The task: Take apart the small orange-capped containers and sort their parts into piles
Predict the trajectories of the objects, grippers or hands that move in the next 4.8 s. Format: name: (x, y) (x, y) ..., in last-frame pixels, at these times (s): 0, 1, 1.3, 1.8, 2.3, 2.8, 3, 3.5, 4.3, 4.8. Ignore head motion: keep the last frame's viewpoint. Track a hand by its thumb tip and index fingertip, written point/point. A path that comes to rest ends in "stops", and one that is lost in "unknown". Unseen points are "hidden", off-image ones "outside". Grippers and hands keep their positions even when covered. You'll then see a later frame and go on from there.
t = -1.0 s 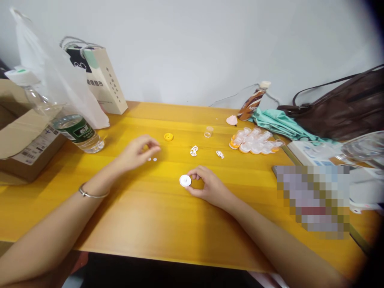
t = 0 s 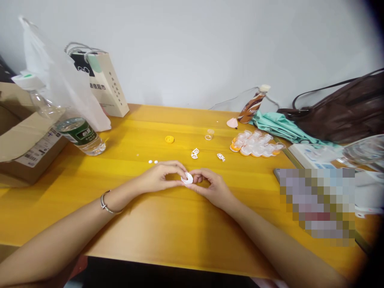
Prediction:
white disc with centre hole: (187, 178) (170, 130) (155, 138) stops
small white gear: hidden (187, 184) (187, 184) (187, 184) (137, 140) stops
tiny white round piece: (150, 162) (150, 162) (150, 162) (150, 162) (150, 162) (150, 162) (150, 162) (150, 162) (155, 169) (159, 174)
tiny white round piece: (156, 162) (156, 162) (156, 162) (156, 162) (156, 162) (156, 162) (156, 162) (156, 162) (161, 168) (164, 172)
orange container base: hidden hidden hidden hidden hidden hidden hidden hidden (254, 151) (232, 176)
clear plastic cap: hidden hidden hidden hidden hidden hidden hidden hidden (255, 148) (236, 171)
left hand: (184, 185)/(189, 182) (172, 133)/(168, 133) (155, 140)/(153, 141) (188, 190)/(191, 184) (142, 140)/(143, 139) (140, 149)/(139, 149) (139, 157)/(137, 157) (144, 159)/(144, 157) (166, 174)/(166, 176) (167, 166)/(171, 164)
right hand: (189, 185)/(188, 177) (193, 178)/(190, 171) (193, 179)/(190, 171) (194, 176)/(191, 170) (195, 176)/(192, 170) (195, 176)/(192, 171) (195, 177)/(192, 171) (197, 175)/(194, 170) (246, 149)/(252, 140) (228, 173)/(233, 173)

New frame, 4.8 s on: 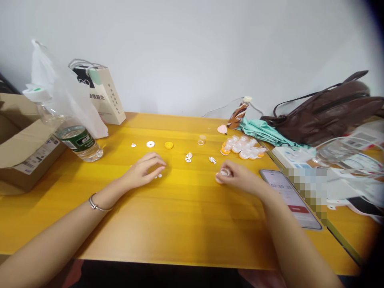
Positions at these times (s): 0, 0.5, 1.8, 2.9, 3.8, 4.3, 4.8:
orange container base: (222, 177) (187, 190) stops
clear plastic cap: (226, 172) (187, 187) stops
left hand: (162, 169)/(166, 167) (189, 202)/(185, 189) (189, 201)/(184, 181) (187, 199)/(182, 184) stops
right hand: (218, 174)/(223, 174) (180, 195)/(188, 189) (180, 198)/(186, 173) (181, 196)/(187, 180) (182, 196)/(185, 182) (182, 197)/(184, 182) (181, 193)/(184, 183)

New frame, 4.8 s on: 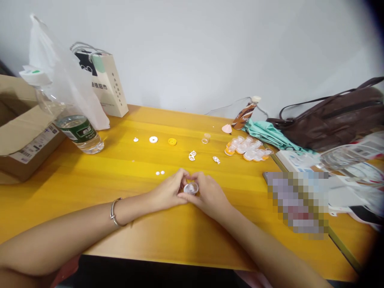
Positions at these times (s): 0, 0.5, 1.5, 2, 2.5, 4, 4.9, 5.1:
orange container base: (191, 190) (189, 190) (189, 192) (189, 191) (189, 191) (193, 188) (187, 197) (187, 197)
clear plastic cap: (191, 187) (191, 187) (210, 139) stops
left hand: (189, 198)/(188, 183) (189, 197)/(189, 182) (190, 200)/(190, 183) (190, 200)/(190, 182) (191, 200)/(191, 182) (187, 194)/(199, 187) (184, 182)/(190, 170) (187, 189)/(192, 180)
right hand: (185, 192)/(188, 181) (187, 193)/(187, 185) (213, 143)/(213, 135) (206, 140)/(208, 135) (203, 155)/(205, 148) (189, 192)/(185, 186) (190, 194)/(190, 180) (191, 192)/(190, 187)

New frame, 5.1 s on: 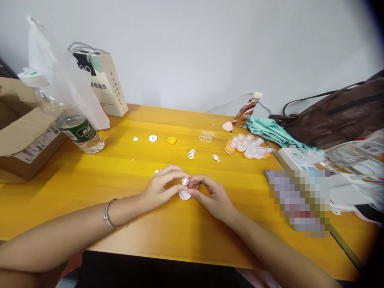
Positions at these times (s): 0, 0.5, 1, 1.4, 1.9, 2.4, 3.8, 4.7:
flat white perforated piece: (185, 182) (187, 186) (188, 187) (190, 190) (189, 193) (189, 199) (185, 224) (200, 164)
flat white perforated piece: hidden hidden hidden hidden hidden hidden (180, 220) (170, 186)
flat white perforated piece: hidden hidden hidden hidden hidden hidden (179, 219) (170, 184)
left hand: (185, 187)/(190, 178) (186, 190)/(191, 181) (185, 189)/(192, 184) (187, 192)/(193, 188) (187, 194)/(191, 192) (187, 201)/(190, 198) (184, 228)/(183, 215) (172, 193)/(172, 182)
right hand: (189, 191)/(188, 185) (190, 188)/(188, 183) (190, 187)/(186, 184) (191, 189)/(185, 186) (189, 192)/(185, 190) (190, 197)/(184, 195) (186, 227)/(187, 216) (204, 170)/(201, 170)

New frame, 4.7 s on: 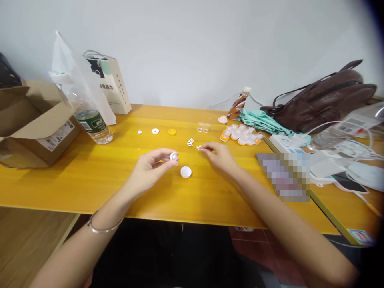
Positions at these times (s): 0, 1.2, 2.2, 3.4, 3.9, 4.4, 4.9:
flat white perforated piece: (199, 147) (195, 139) stops
flat white perforated piece: (174, 158) (184, 160) (186, 160) (187, 161) (188, 159) stops
flat white perforated piece: (173, 156) (184, 154) (185, 157) (185, 156) (185, 153) (183, 150) (187, 157)
left hand: (175, 162)/(175, 155) (181, 166)/(188, 154) (178, 166)/(189, 158) (180, 161)/(185, 160) (183, 161)/(188, 161) (183, 157)/(186, 161) (186, 162)/(188, 167)
right hand: (202, 151)/(200, 152) (186, 161)/(186, 159) (186, 160)/(185, 159) (189, 157)/(185, 157) (189, 154)/(189, 154) (189, 157)/(190, 156) (192, 163)/(190, 166)

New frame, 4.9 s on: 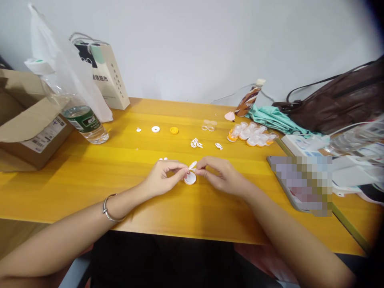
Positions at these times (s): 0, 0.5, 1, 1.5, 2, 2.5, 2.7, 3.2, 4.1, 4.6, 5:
white round insert plate: (190, 178) (190, 178) (190, 178) (190, 178) (190, 178) (190, 178) (190, 178) (190, 176) (168, 129) stops
flat white perforated piece: (193, 166) (202, 148) (198, 148) stops
flat white perforated piece: (191, 166) (183, 152) (186, 157) (208, 145) (223, 147) (225, 148) (225, 148) stops
left hand: (189, 170)/(192, 174) (180, 160)/(182, 161) (184, 164)/(185, 166) (187, 170)/(187, 167) (186, 171)/(188, 170) (186, 174)/(189, 171) (190, 184)/(192, 172) (189, 183)/(192, 175) (166, 132)/(165, 131) (170, 132)/(169, 130) (157, 130)/(161, 123)
right hand: (197, 171)/(194, 174) (203, 152)/(205, 154) (198, 148)/(197, 148) (209, 146)/(209, 146) (224, 145)/(222, 144) (217, 150)/(210, 145) (221, 150)/(215, 147) (187, 186)/(188, 175) stops

